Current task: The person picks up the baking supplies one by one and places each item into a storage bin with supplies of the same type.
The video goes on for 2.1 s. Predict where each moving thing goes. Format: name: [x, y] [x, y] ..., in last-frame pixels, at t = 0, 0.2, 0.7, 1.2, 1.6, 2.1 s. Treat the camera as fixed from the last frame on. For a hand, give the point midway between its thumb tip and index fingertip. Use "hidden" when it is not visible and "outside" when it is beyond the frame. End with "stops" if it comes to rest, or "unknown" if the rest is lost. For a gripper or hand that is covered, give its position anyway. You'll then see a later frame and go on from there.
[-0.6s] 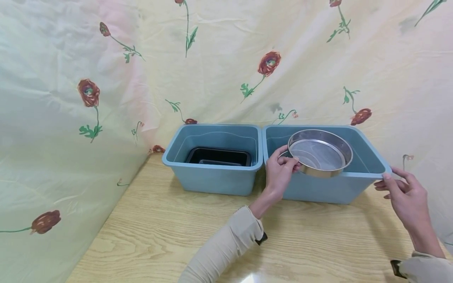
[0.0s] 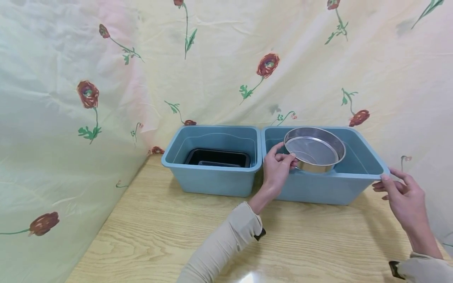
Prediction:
round metal flour sieve: [314, 150] [313, 149] [309, 147] [299, 158] stops
left hand: [298, 147] [296, 146] [295, 143] [293, 145] [290, 146] [273, 155]

